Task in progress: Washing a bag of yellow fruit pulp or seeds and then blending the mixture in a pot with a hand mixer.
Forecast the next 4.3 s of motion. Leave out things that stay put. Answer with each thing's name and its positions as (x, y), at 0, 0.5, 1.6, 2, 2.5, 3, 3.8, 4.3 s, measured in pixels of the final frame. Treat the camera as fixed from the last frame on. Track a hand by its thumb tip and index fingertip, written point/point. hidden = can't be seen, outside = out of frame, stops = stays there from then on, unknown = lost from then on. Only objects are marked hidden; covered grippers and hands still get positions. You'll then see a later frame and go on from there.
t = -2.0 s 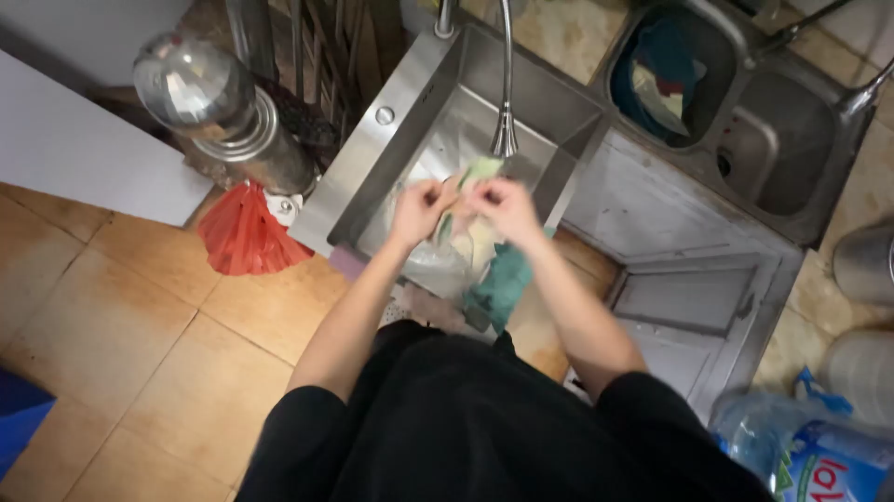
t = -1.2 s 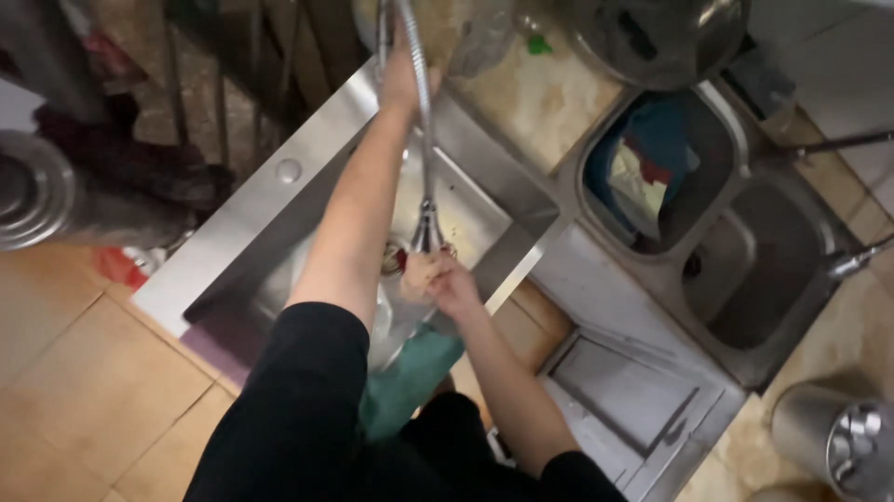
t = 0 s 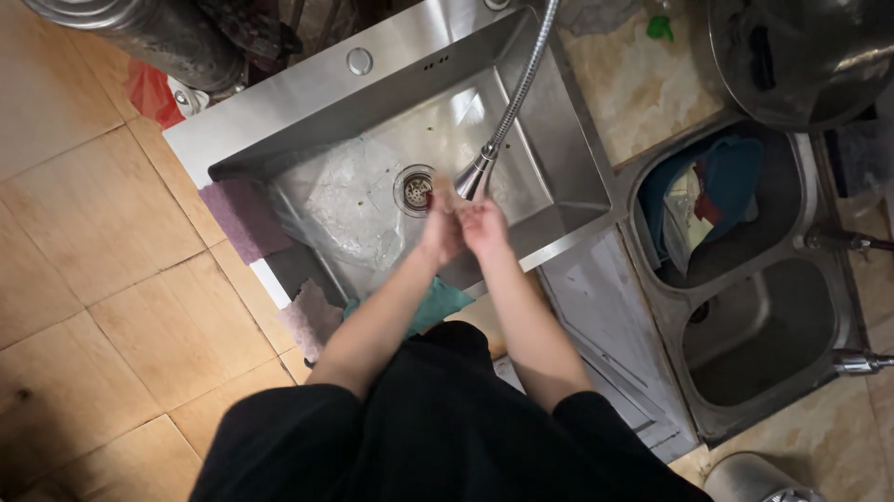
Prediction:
pink and green cleaning cloth: (450, 202) (452, 199) (456, 190) (456, 174) (462, 206) (430, 229) (417, 245) (399, 221)
left hand: (441, 190)/(477, 201) (425, 166)/(442, 170) (465, 179)/(457, 175) (457, 195)/(442, 173) (460, 210)/(458, 204) (393, 235)/(437, 204) (416, 259)/(415, 258) (406, 247)/(402, 238)
right hand: (487, 191)/(482, 195) (511, 217)/(513, 220) (483, 219)/(478, 213) (474, 175)/(443, 175) (460, 208)/(467, 210) (418, 224)/(421, 211) (418, 232)/(422, 230) (606, 56)/(586, 52)

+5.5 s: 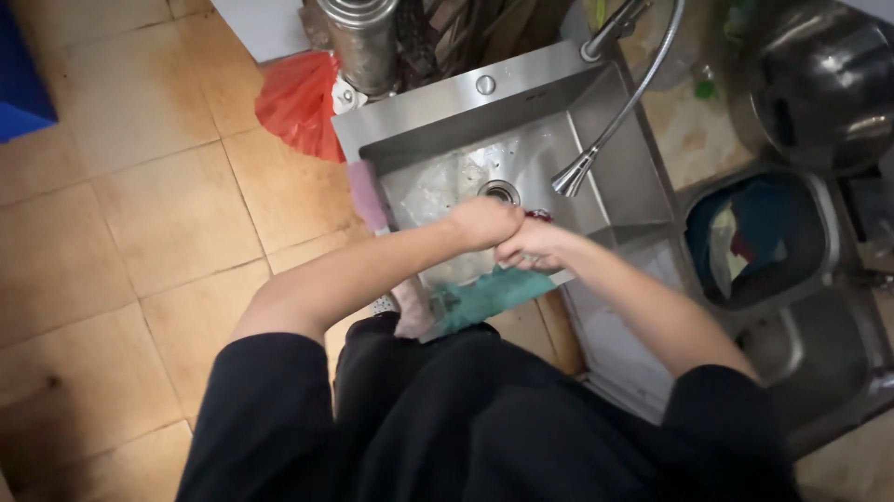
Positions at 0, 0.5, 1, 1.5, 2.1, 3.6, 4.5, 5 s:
pink and green cleaning cloth: (511, 240) (519, 229) (542, 239) (343, 319) outside outside outside outside
left hand: (510, 230)/(514, 218) (528, 247)/(538, 239) (509, 251)/(500, 217) (355, 319)/(348, 300) outside outside outside outside
right hand: (497, 259)/(501, 252) (516, 218)/(515, 206) (549, 251)/(540, 224) (374, 289)/(372, 266) outside outside outside outside

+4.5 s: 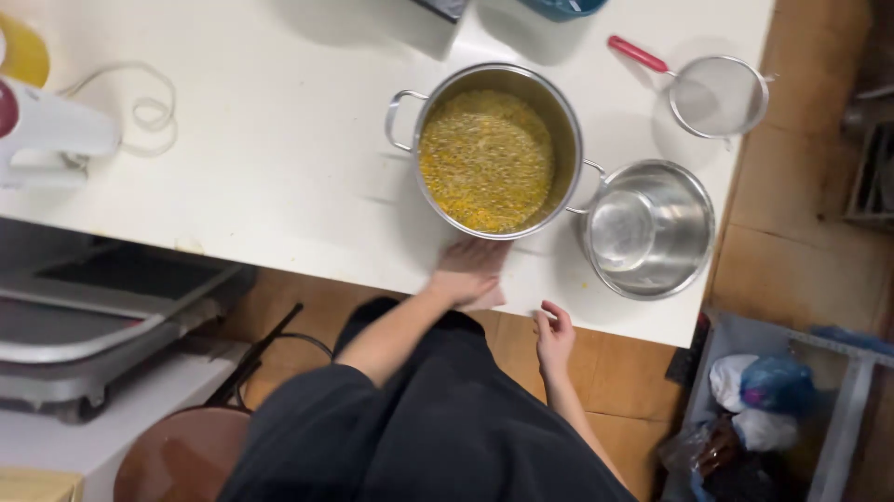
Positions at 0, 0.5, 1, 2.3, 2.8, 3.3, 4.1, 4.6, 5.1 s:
pink and green cleaning cloth: (475, 272) (347, 162) (366, 181) (250, 43) (252, 185) outside outside stops
steel pot of yellow pulp: (497, 151) (497, 151) (497, 151) (497, 151) (497, 151) (497, 151) (497, 151) (458, 156) (351, 162)
left hand: (495, 279)/(506, 237) (372, 163)/(357, 122) (374, 207)/(381, 186) (281, 38)/(273, 27) (251, 214)/(266, 174) outside (369, 52)/(394, 69) (351, 100)/(360, 114) (224, 117)/(240, 136)
right hand: (539, 314)/(546, 304) (508, 273)/(512, 266) (447, 277)/(450, 271) (427, 296)/(429, 292) (397, 266)/(397, 264) (415, 291)/(421, 287) (612, 205)/(606, 206) (578, 177)/(560, 182) (462, 164)/(470, 167)

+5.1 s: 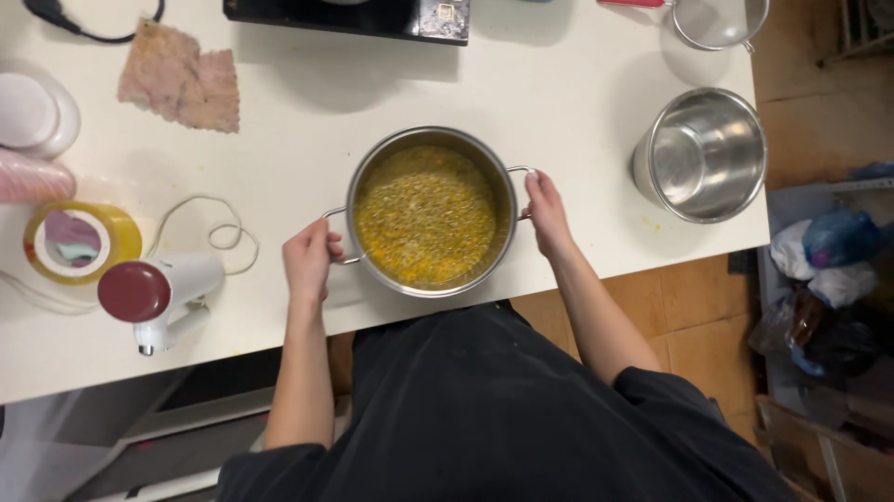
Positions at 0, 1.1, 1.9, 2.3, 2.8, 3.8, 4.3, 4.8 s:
steel pot of yellow pulp: (430, 212) (409, 214) stops
white and maroon hand mixer: (156, 294) (156, 294) (163, 275) (143, 258) (214, 304) (199, 287) (219, 279) (227, 293)
metal wire beater: hidden hidden hidden outside outside outside (311, 262) (315, 273)
left hand: (322, 222)/(337, 231) (263, 294)/(222, 290) (113, 319)/(132, 311) (81, 323)/(114, 293) (166, 380)/(184, 364) (124, 348)/(158, 328) (122, 311)/(172, 307) (125, 316)/(183, 318)
right hand: (531, 175)/(529, 172) (618, 216)/(645, 159) (567, 161)/(568, 152) outside outside outside (370, 247)/(367, 232) (367, 250)/(367, 240)

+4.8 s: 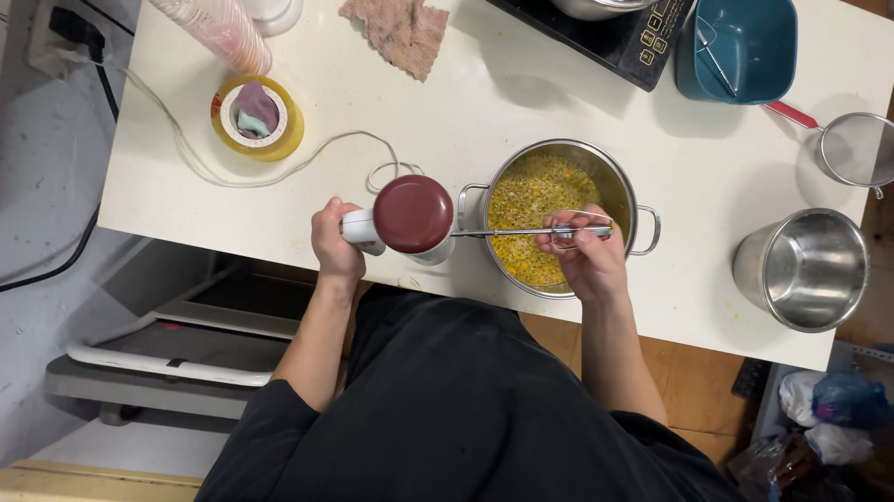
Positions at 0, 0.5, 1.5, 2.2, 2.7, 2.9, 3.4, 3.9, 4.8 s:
white and maroon hand mixer: (411, 219) (447, 235) (469, 243) (483, 240) (474, 247) (461, 253) (444, 250) (443, 246) (590, 246)
metal wire beater: (538, 231) (547, 245) (551, 239) (570, 235) (600, 272) (590, 281) (564, 286) (562, 287) hidden
metal wire beater: (714, 59) (714, 59) (714, 39) (829, 21) (609, 210) (591, 228) (574, 248) (564, 252) hidden
left hand: (329, 202)/(366, 225) (379, 216)/(396, 233) (400, 239)/(422, 247) (419, 232)/(426, 234) (393, 220)/(428, 241) (379, 222)/(418, 251) (368, 219)/(400, 244) (367, 206)/(393, 226) (600, 261)/(603, 271)
right hand: (584, 230)/(580, 223) (556, 246)/(557, 205) (719, 52)/(732, 45) (842, 17)/(842, 23) (675, 203)/(649, 193) (657, 228)/(639, 214) (607, 264)/(612, 222) (582, 272)/(601, 233) (613, 296)/(603, 270)

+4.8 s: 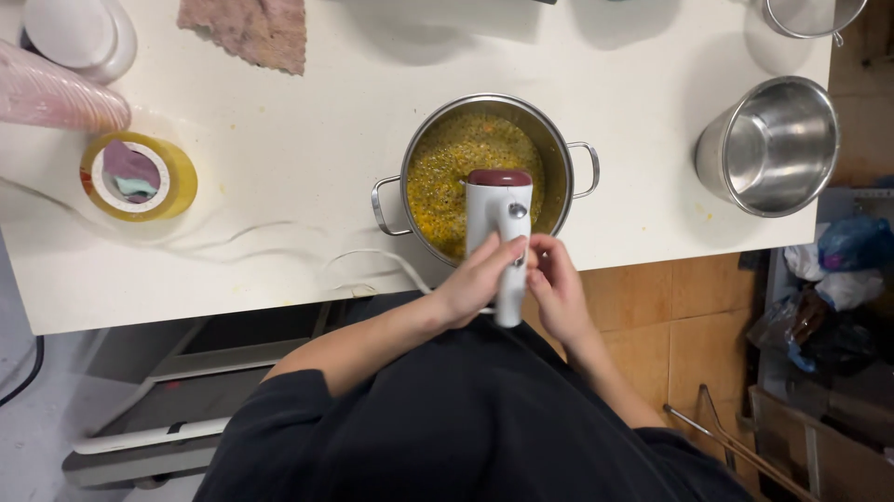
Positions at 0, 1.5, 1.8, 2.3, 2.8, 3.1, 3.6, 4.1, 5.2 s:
white and maroon hand mixer: (499, 230) (505, 211) (502, 204) (505, 219) (526, 215) (527, 208) (508, 191) (477, 211) (540, 230)
metal wire beater: hidden (440, 185) (437, 179) (443, 197) (458, 193) (459, 186) (443, 167) (416, 187) (474, 206)
metal wire beater: hidden (459, 172) (454, 163) (460, 180) (476, 180) (476, 174) (461, 153) (433, 169) (493, 195)
left hand: (517, 240)/(529, 243) (377, 198)/(386, 189) (375, 199)/(390, 198) stops
right hand: (538, 273)/(528, 243) (544, 212)/(523, 218) (540, 203)/(519, 209) (540, 219)/(531, 236) (565, 213)/(553, 232) (569, 203)/(551, 219) (554, 180)/(530, 201) (517, 209)/(501, 230) (583, 221)/(563, 241)

